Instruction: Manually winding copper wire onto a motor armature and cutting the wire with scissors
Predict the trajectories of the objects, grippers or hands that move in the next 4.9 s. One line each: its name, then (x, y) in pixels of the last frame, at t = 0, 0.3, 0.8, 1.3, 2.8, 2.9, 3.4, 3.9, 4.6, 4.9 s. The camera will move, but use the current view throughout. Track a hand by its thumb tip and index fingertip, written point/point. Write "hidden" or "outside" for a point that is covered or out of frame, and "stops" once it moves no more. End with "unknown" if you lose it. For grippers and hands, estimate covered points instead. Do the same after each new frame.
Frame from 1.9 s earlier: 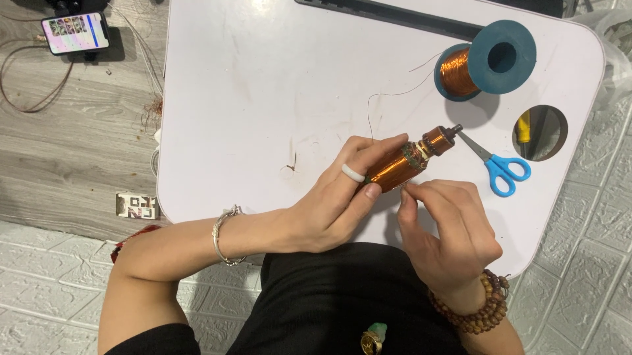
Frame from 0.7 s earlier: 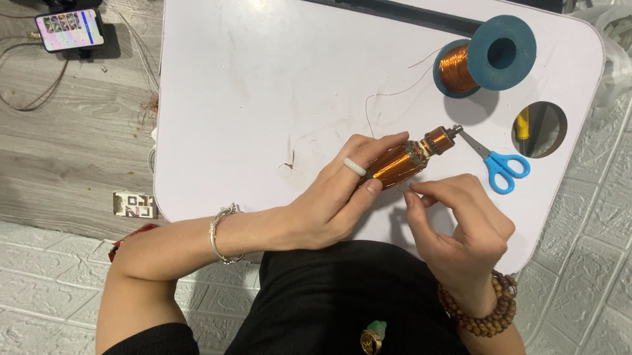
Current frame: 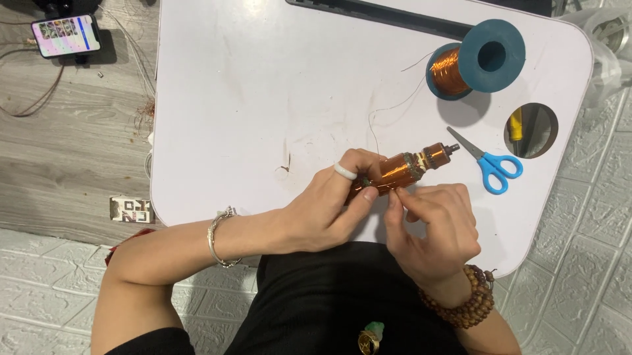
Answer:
copper-wound motor armature: (395, 173) (395, 176) (392, 176) (386, 184) (403, 176) (402, 175) (394, 169) (381, 161) (380, 167) (380, 167)
left hand: (370, 191)/(382, 177) (369, 182)/(378, 176) (368, 176)/(376, 173) (365, 173)/(371, 171) (384, 181)/(389, 171) (380, 178)/(389, 168) (381, 171)/(380, 160) (375, 169)/(365, 159) (377, 172)/(369, 165) (375, 173)/(372, 164)
right hand: (398, 187)/(396, 192) (392, 190)/(392, 199) (379, 190)/(390, 192) (378, 196)/(383, 194) (395, 196)/(427, 178) (394, 193)/(427, 177) (382, 180)/(407, 180) (368, 178)/(386, 177) (394, 164)/(386, 149) (394, 163)/(391, 154)

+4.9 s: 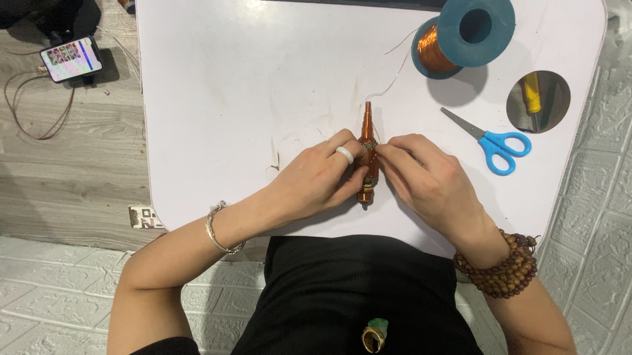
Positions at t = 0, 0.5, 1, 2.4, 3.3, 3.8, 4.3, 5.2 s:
left hand: (363, 169)/(359, 160) (365, 171)/(359, 158) (361, 167)/(356, 159) (372, 185)/(379, 146) (372, 185)/(375, 163) (372, 177)/(381, 158) (373, 170)/(373, 159) (368, 170)/(366, 161)
right hand: (383, 157)/(378, 148) (381, 165)/(383, 165) (390, 163)/(389, 165) (377, 178)/(379, 166) (393, 167)/(395, 166) (384, 174)/(387, 166) (380, 169)/(382, 169) (396, 182)/(394, 173)

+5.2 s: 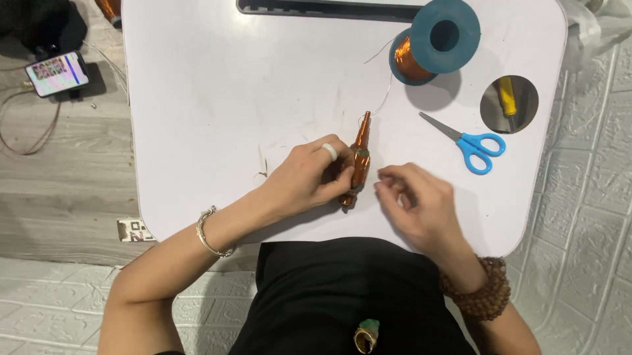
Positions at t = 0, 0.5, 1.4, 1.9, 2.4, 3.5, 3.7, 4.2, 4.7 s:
copper-wound motor armature: (358, 168) (365, 170) (379, 171) (424, 116) (374, 140) hidden hidden (541, 246) (536, 227)
left hand: (352, 173)/(350, 165) (341, 164)/(375, 135) (368, 191)/(373, 153) (422, 173)/(428, 91) (379, 266)/(388, 175) unknown
right hand: (379, 184)/(377, 175) (358, 185)/(377, 158) (394, 179)/(414, 154) (498, 95)/(503, 77) (490, 121)/(475, 98) (475, 275)/(517, 334) (535, 260)/(595, 315) unknown

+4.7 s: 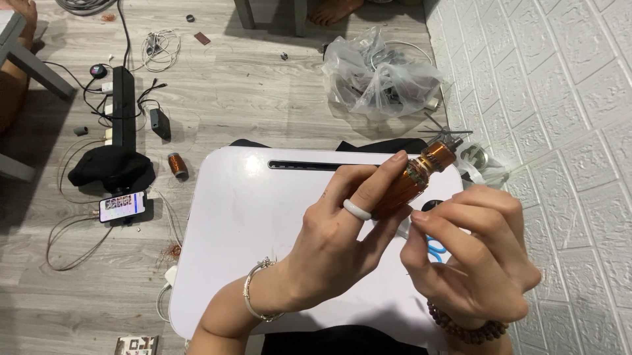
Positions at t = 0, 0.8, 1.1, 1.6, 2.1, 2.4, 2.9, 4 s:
copper-wound motor armature: (398, 189) (399, 193) (402, 195) (402, 197) (403, 197) (406, 198) (410, 198) (414, 205)
left hand: (398, 214)/(401, 156) (401, 217)/(403, 158) (401, 221)/(404, 164) (401, 223)/(404, 167) (402, 217)/(397, 161) (405, 216)/(403, 167) (404, 218)/(409, 168) (402, 225)/(415, 177)
right hand: (411, 221)/(417, 217) (418, 222)/(423, 219) (409, 220)/(420, 217) (410, 223)/(418, 222) (407, 214)/(422, 214) (419, 222)/(427, 201) (415, 215)/(424, 212) (442, 200)/(463, 179)

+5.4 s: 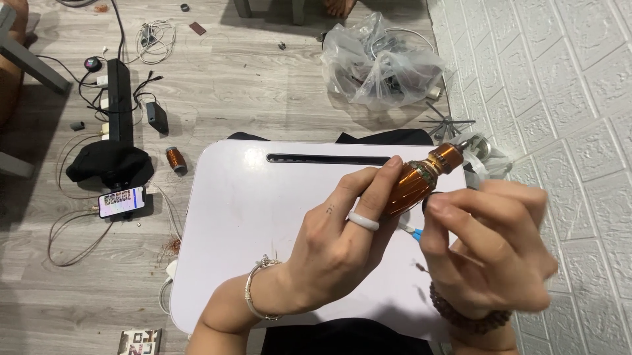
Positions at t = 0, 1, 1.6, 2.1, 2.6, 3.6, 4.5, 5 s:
copper-wound motor armature: (408, 188) (407, 191) (407, 193) (407, 196) (404, 194) (402, 198) (403, 202) (405, 208)
left hand: (400, 204)/(395, 158) (401, 211)/(397, 161) (400, 213)/(398, 162) (401, 211)/(396, 167) (400, 210)/(390, 167) (393, 213)/(385, 170) (398, 216)/(385, 175) (393, 228)/(396, 181)
right hand: (425, 210)/(433, 210) (402, 235)/(410, 231) (405, 244)/(412, 236) (419, 208)/(420, 220) (408, 213)/(414, 220) (419, 224)/(435, 226) (408, 230)/(428, 229) (420, 239)/(434, 218)

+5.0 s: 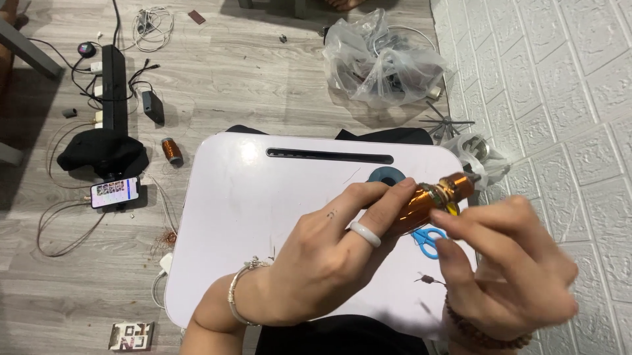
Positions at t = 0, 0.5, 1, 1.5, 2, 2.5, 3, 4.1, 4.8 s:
copper-wound motor armature: (416, 207) (416, 200) (418, 200) (419, 202) (423, 195) (422, 204) (404, 213) (403, 224) (402, 222)
left hand: (402, 226)/(409, 178) (394, 217)/(406, 172) (395, 221)/(410, 173) (392, 221)/(410, 175) (405, 217)/(417, 175) (392, 226)/(417, 176) (387, 229)/(404, 191) (385, 238)/(411, 201) (384, 242)/(407, 197)
right hand: (429, 238)/(444, 217) (411, 224)/(422, 214) (408, 222)/(428, 210) (419, 234)/(432, 218) (414, 224)/(427, 215) (425, 226)/(444, 218) (405, 245)/(405, 218) (424, 225)/(429, 216) (441, 201)/(455, 200)

